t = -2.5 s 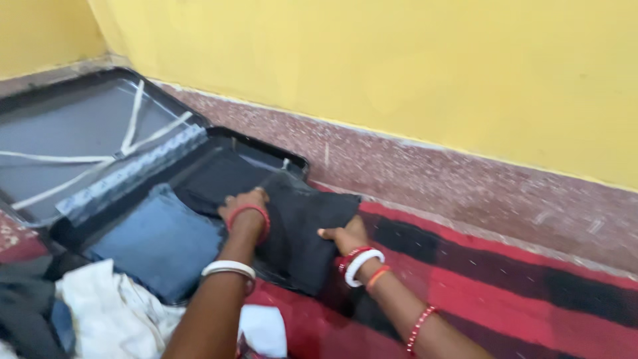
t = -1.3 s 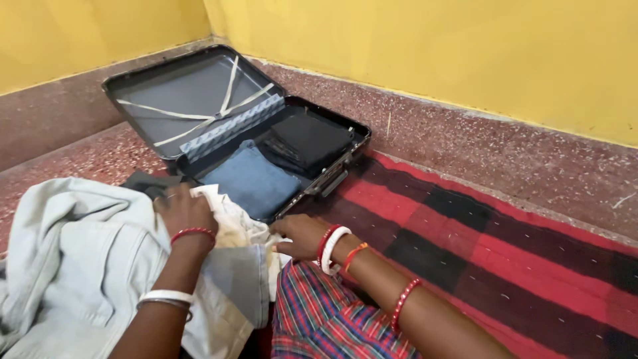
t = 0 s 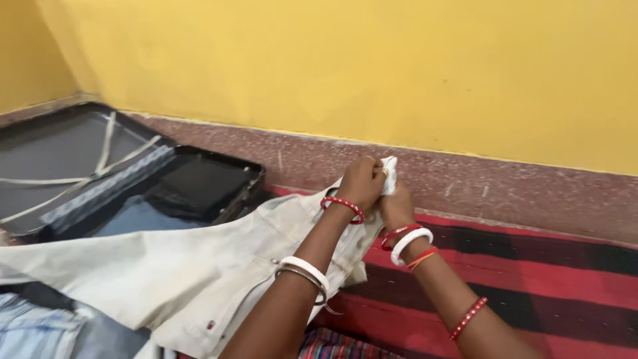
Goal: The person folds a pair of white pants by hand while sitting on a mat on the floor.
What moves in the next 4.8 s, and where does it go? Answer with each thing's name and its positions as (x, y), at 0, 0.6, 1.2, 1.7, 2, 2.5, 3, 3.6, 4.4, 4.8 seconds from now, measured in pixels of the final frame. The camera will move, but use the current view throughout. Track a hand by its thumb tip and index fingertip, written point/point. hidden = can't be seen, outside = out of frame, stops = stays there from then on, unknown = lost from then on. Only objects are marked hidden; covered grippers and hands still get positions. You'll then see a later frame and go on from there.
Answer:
white pants: (224, 269) (303, 253) (288, 279) (275, 281) (282, 284) (292, 295) (401, 218) (404, 282) (377, 282) (371, 282)
left hand: (382, 171)/(378, 166) (406, 229)/(410, 207) (343, 278)/(340, 259) (329, 278)/(320, 252) (331, 281)/(311, 251) (326, 289)/(321, 277) (455, 195)/(435, 183) (424, 227)/(404, 208) (375, 265)/(361, 247) (361, 262)/(324, 232)
right hand: (377, 186)/(372, 182) (441, 173)/(463, 155) (370, 258)/(371, 234) (355, 272)/(359, 249) (356, 274)/(358, 250) (368, 288)/(365, 258) (474, 221)/(500, 196) (453, 226)/(462, 214) (399, 265)/(404, 243) (397, 266)/(424, 251)

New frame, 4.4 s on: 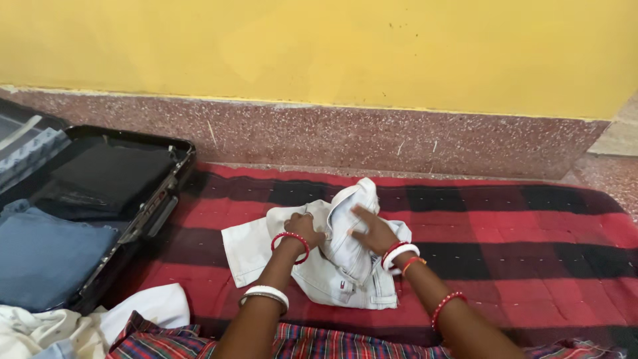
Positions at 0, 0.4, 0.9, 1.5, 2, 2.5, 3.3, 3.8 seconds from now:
white pants: (329, 254) (322, 253) (317, 255) (363, 242) (427, 172) (318, 260) (317, 264) (338, 259)
left hand: (325, 238)/(309, 220) (310, 236)/(266, 208) (304, 238)/(261, 222) (346, 223)/(310, 227) (364, 165)/(342, 159) (327, 222)/(298, 211) (333, 247)/(304, 220) (343, 244)/(314, 207)
right hand: (351, 234)/(354, 210) (349, 235)/(374, 214) (346, 234)/(357, 217) (410, 216)/(411, 220) (508, 107)/(498, 101) (346, 246)/(344, 236) (352, 254)/(349, 246) (379, 232)/(373, 231)

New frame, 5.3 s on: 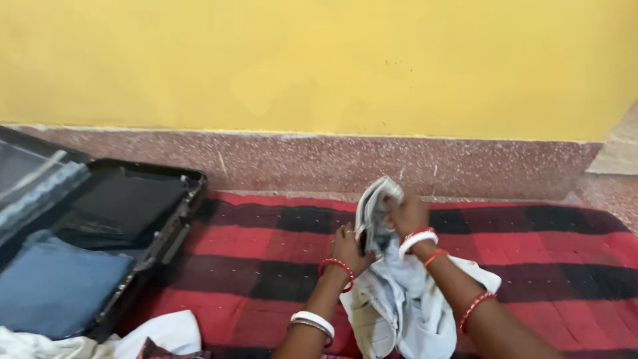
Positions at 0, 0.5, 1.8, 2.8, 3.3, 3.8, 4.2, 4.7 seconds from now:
white pants: (399, 284) (412, 234) (368, 243) (365, 255) (368, 282) (357, 262) (372, 241) (370, 235)
left hand: (378, 259)/(347, 222) (361, 233)/(337, 206) (329, 178)/(335, 180) (327, 180)/(330, 182) (362, 200)/(357, 206) (316, 177)/(323, 183) (301, 150)/(314, 146) (295, 149)/(307, 144)
right hand: (388, 200)/(392, 201) (439, 117)/(439, 129) (381, 205)/(373, 195) (370, 209)/(368, 209) (363, 228)/(351, 225) (366, 243)/(364, 231) (414, 202)/(414, 203) (417, 217)/(420, 214)

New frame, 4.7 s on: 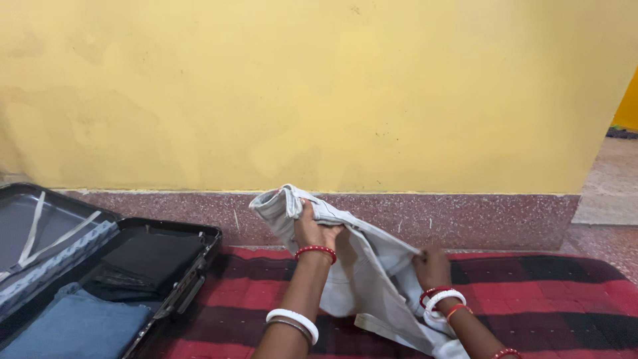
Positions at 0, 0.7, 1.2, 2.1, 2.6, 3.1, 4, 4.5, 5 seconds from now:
white pants: (371, 274) (350, 271) (380, 236) (358, 305) (361, 316) (350, 292) (353, 287) (344, 297) (355, 281)
left hand: (305, 201)/(315, 198) (289, 205)/(297, 201) (272, 205)/(287, 194) (300, 254)/(282, 261) (359, 311)/(354, 288) (313, 256)/(316, 250) (309, 250)/(305, 255) (311, 251)/(310, 250) (307, 246)/(304, 251)
right hand: (412, 258)/(415, 256) (374, 297)/(378, 286) (435, 232)/(437, 226) (382, 293)/(381, 291) (370, 302)/(369, 297) (396, 317)/(407, 291) (445, 262)/(453, 268) (357, 302)/(364, 302) (404, 259)/(410, 257)

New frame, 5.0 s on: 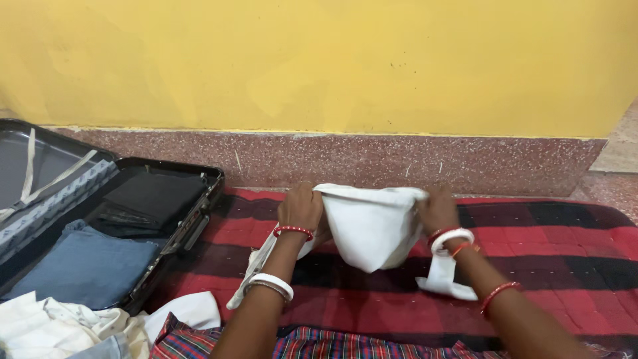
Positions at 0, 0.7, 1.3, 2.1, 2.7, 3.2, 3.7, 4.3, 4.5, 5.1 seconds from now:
white pants: (364, 227) (353, 250) (361, 245) (353, 253) (366, 233) (370, 251) (355, 275) (353, 276) (353, 272) (353, 256)
left hand: (315, 190)/(311, 196) (333, 211)/(324, 205) (331, 208)/(322, 201) (327, 206)/(316, 201) (330, 207)/(321, 202) (333, 217)/(327, 209) (340, 234)/(343, 220) (342, 241)/(345, 227) (342, 244)/(344, 230) (323, 218)/(329, 213)
right hand: (417, 206)/(423, 204) (398, 236)/(400, 222) (434, 212)/(431, 210) (390, 244)/(393, 234) (422, 190)/(431, 184) (433, 216)/(434, 213) (362, 233)/(357, 226) (349, 242)/(346, 230) (362, 244)/(360, 237) (398, 237)/(403, 232)

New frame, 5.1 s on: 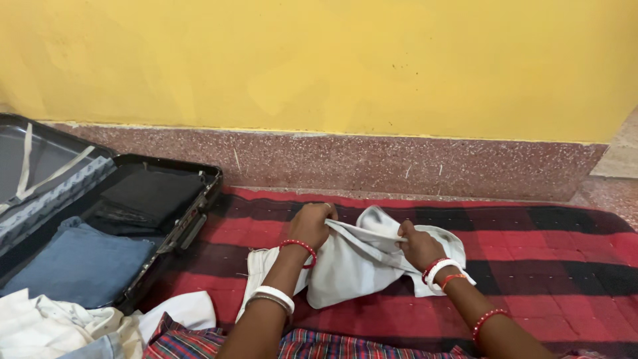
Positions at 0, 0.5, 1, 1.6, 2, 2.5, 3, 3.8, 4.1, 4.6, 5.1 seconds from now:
white pants: (354, 259) (352, 264) (370, 233) (359, 212) (348, 251) (343, 256) (348, 256) (347, 257) (345, 252) (355, 243) (345, 254)
left hand: (325, 220)/(331, 216) (326, 224)/(331, 217) (333, 228)/(336, 219) (283, 182)/(284, 186) (294, 238)/(285, 217) (372, 248)/(372, 234) (349, 223)/(352, 218) (346, 217)/(350, 211) (346, 216)/(349, 209) (341, 209)/(345, 199) (333, 209)/(334, 202)
right hand: (400, 241)/(404, 236) (381, 268)/(384, 246) (427, 192)/(430, 189) (424, 195)/(421, 186) (376, 240)/(375, 235) (376, 244)/(373, 239) (385, 250)/(390, 233) (371, 252)/(373, 244) (368, 225)/(381, 227) (419, 197)/(421, 191) (383, 240)/(385, 230)

